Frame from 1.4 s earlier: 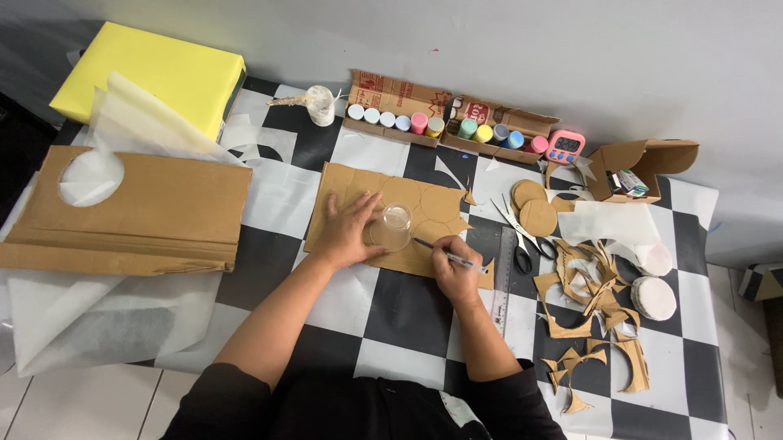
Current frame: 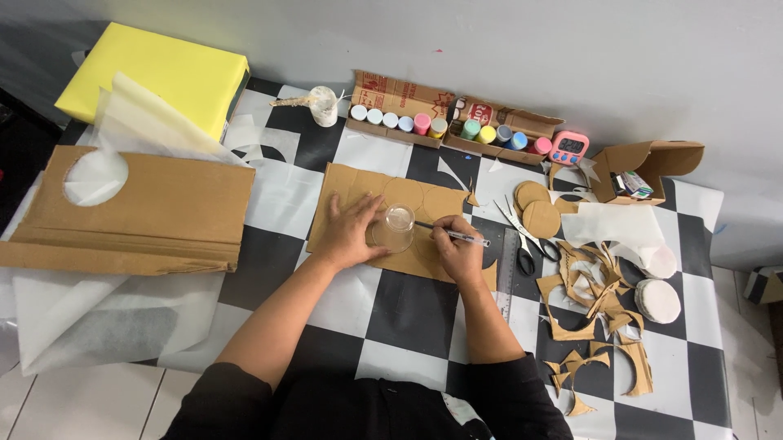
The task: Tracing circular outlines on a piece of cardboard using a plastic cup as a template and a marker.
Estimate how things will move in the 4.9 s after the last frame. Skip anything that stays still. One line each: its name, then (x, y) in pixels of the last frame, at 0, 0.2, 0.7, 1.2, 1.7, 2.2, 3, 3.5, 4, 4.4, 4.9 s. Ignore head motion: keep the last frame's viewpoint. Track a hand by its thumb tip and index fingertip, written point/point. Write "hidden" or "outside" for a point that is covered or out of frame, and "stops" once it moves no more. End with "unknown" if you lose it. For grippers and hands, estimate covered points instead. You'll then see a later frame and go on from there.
gray marker pen: (453, 233) (453, 236) (457, 251) (423, 233) (451, 241) (424, 278) (418, 272) (415, 272) (444, 268) (407, 267) (407, 269)
left hand: (396, 254)/(383, 197) (398, 253)/(384, 197) (394, 254)/(385, 196) (380, 237)/(387, 195) (380, 227)/(394, 228) (382, 226)/(396, 227) stops
right hand: (435, 229)/(434, 228) (436, 232)/(434, 230) (449, 237)/(436, 233) (412, 224)/(407, 221) (439, 230)/(431, 223) (402, 271)/(402, 263) (399, 264)/(400, 261) (395, 265)/(394, 259) (420, 261)/(418, 256) (385, 258)/(383, 249) (388, 262)/(387, 256)

